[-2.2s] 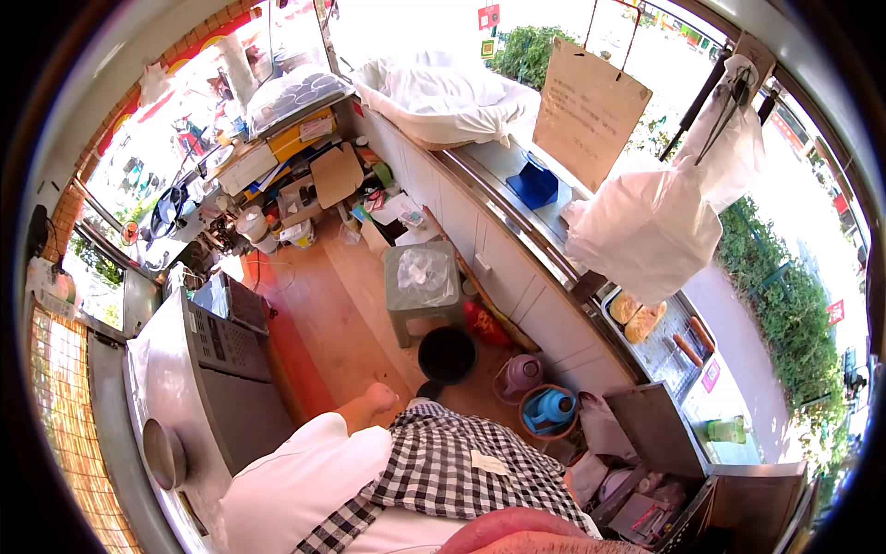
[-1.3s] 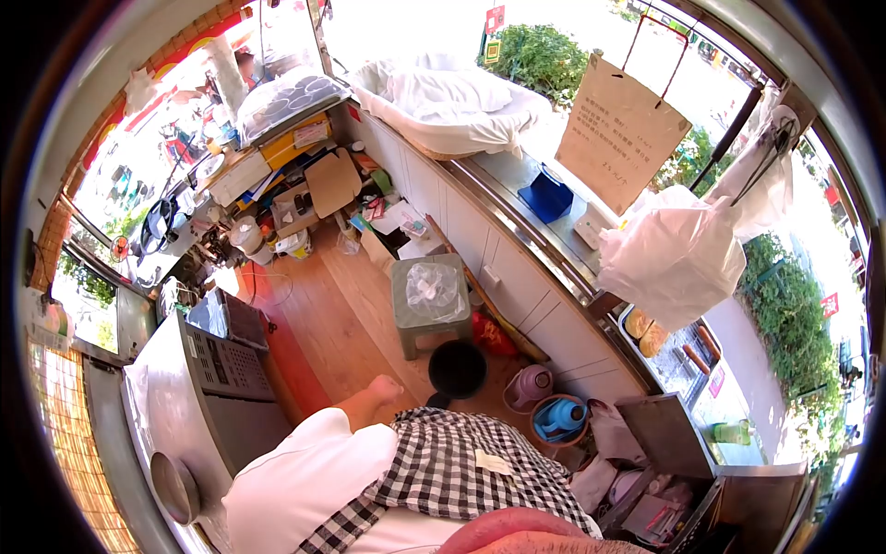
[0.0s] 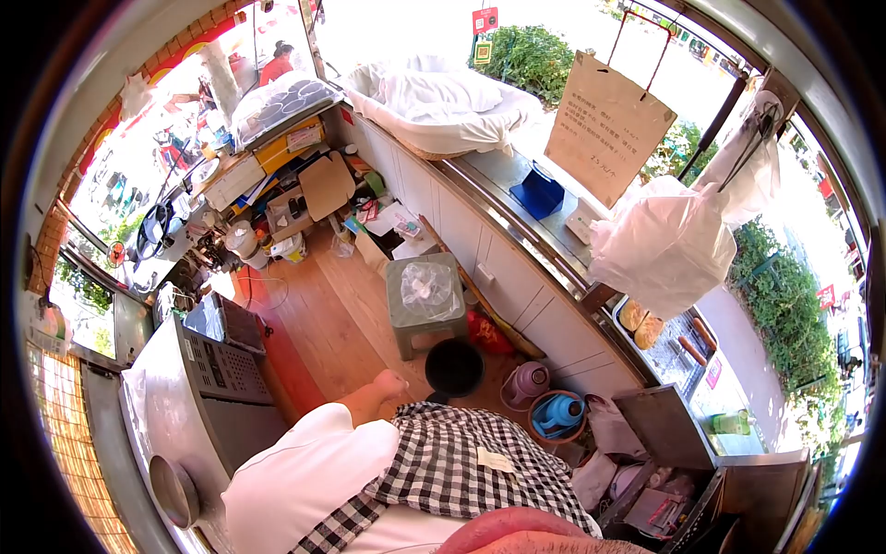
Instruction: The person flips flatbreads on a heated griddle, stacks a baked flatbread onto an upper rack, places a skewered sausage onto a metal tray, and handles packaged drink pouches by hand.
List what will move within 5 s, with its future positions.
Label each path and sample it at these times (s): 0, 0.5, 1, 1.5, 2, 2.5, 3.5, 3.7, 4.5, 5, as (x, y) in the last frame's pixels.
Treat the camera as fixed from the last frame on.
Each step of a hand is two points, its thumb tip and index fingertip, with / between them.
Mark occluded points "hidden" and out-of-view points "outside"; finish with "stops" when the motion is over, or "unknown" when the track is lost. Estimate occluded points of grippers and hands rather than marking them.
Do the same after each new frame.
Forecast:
left hand: (407, 384)/(404, 388) (405, 388)/(402, 392) (401, 394)/(398, 398) (413, 389)/(404, 390) (439, 379)/(430, 381) (454, 375)/(445, 375) (452, 372)/(444, 372) (454, 374)/(445, 373) (463, 385)/(454, 383) (474, 390)/(466, 388)
right hand: (543, 460)/(542, 462) (544, 462)/(543, 465) (546, 462)/(546, 466) (550, 462)/(546, 468) (548, 475)/(543, 480) (551, 483)/(545, 488) (549, 486)/(541, 492) (547, 488)/(538, 494) (572, 492)/(565, 497) (620, 496)/(612, 497)

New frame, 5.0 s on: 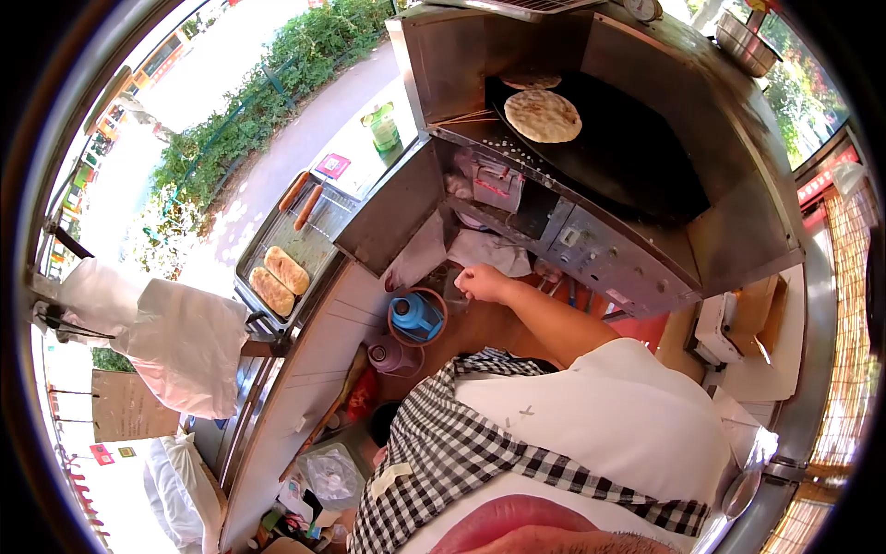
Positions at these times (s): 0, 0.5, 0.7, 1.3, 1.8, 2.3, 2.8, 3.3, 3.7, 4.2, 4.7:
round flatbread: (543, 116) (543, 116) (543, 116) (559, 120) (562, 129) (572, 140) (613, 124) (630, 126) (632, 133) (655, 113) (655, 113)
left hand: (388, 449)/(390, 453) (390, 451)/(392, 454) (393, 442)/(395, 447) (417, 370)/(421, 373) (423, 378)/(426, 384) (413, 369)/(417, 372) (412, 366)/(411, 368) (422, 326)/(425, 332) (419, 365)/(418, 370) (425, 371)/(425, 377) (430, 360)/(431, 364)
right hand: (455, 283)/(460, 289) (454, 243)/(455, 247) (487, 199)/(484, 199) (564, 98)/(569, 95) (562, 107)/(565, 104) (574, 118)/(576, 114) (641, 151)/(646, 159) (634, 154)/(639, 157) (632, 158)/(637, 159) (585, 148)/(584, 141) (562, 156)/(561, 151)

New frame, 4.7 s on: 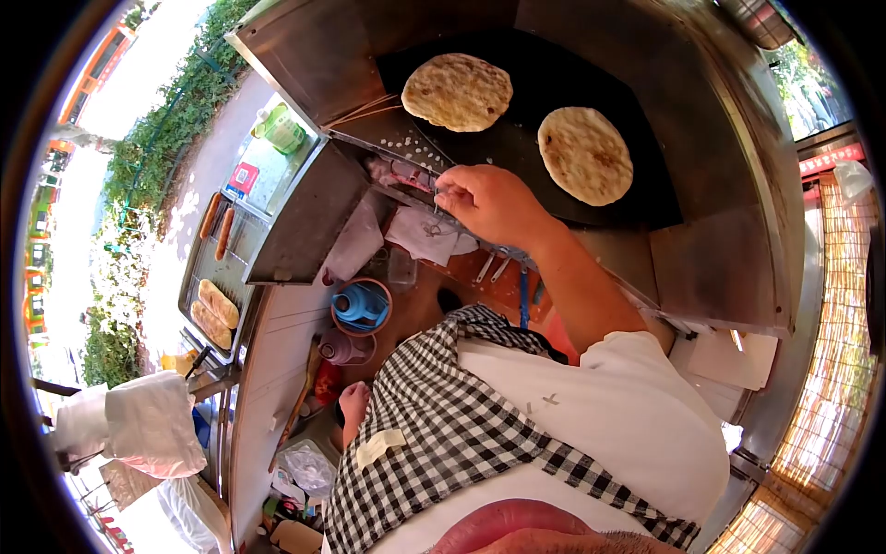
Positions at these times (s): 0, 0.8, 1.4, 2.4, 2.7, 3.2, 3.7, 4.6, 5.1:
round flatbread: (457, 91) (457, 91) (469, 119) outside stops
left hand: (361, 382)/(363, 383) (420, 165)/(415, 145) (445, 158)/(456, 145) outside outside unknown
right hand: (444, 202)/(447, 189) (435, 290)/(438, 281) (460, 277)/(465, 269) (478, 254)/(483, 250) (486, 248)/(492, 246) (488, 246)/(494, 242) (463, 249)/(467, 243) (384, 315)/(392, 304) (354, 368)/(363, 357)

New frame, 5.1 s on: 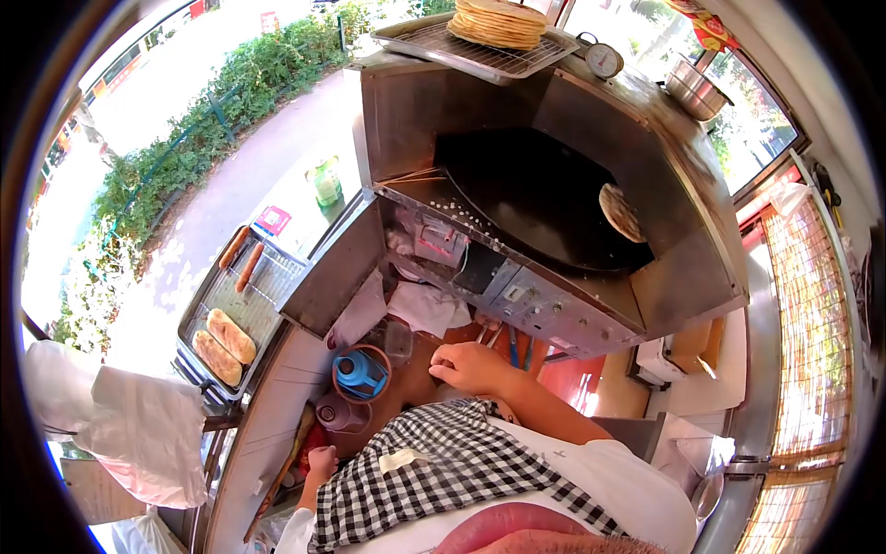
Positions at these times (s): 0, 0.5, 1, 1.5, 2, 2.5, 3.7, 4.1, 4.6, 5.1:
left hand: (334, 446)/(335, 447) (342, 432)/(341, 434) (353, 446)/(353, 449) (356, 443)/(358, 447) (355, 443)/(357, 444) (351, 448)/(353, 450) (354, 436)/(357, 438) (366, 422)/(366, 425) (370, 420)/(368, 422) (376, 422)/(374, 425)
right hand: (436, 370)/(439, 364) (440, 385)/(444, 378) (462, 387)/(465, 381) (467, 390)/(469, 383) (466, 395)/(467, 389) unknown

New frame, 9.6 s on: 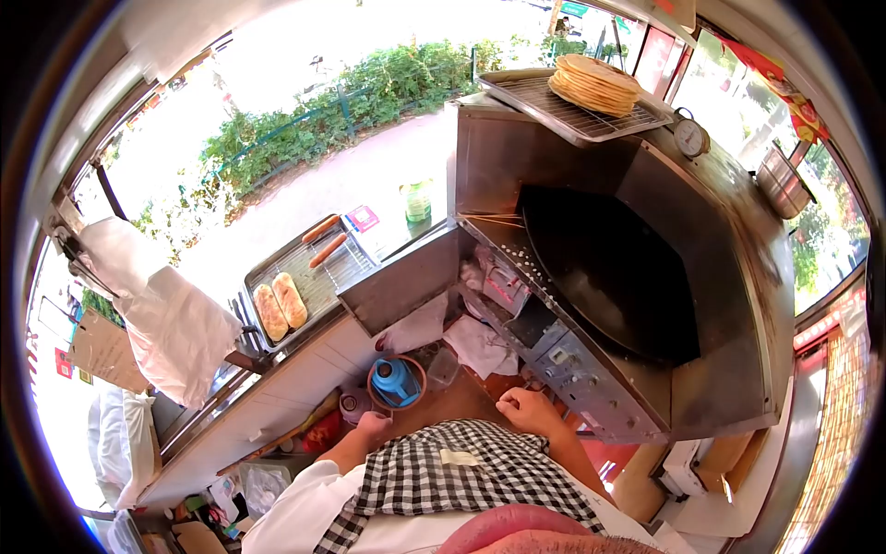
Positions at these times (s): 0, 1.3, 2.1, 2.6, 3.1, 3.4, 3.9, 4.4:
left hand: (391, 424)/(390, 427) (400, 417)/(400, 422) (404, 418)/(403, 422) (404, 417)/(404, 419) (387, 419)/(385, 423) (381, 420)/(378, 423) (387, 413)/(386, 416) (374, 469)/(370, 472)
right hand: (502, 405)/(506, 403) (510, 405)/(513, 404) (516, 405)/(519, 403) (516, 411)/(518, 411) (487, 428)/(491, 426) (474, 449)/(478, 450) (469, 472)/(473, 472) (489, 487)/(490, 487)

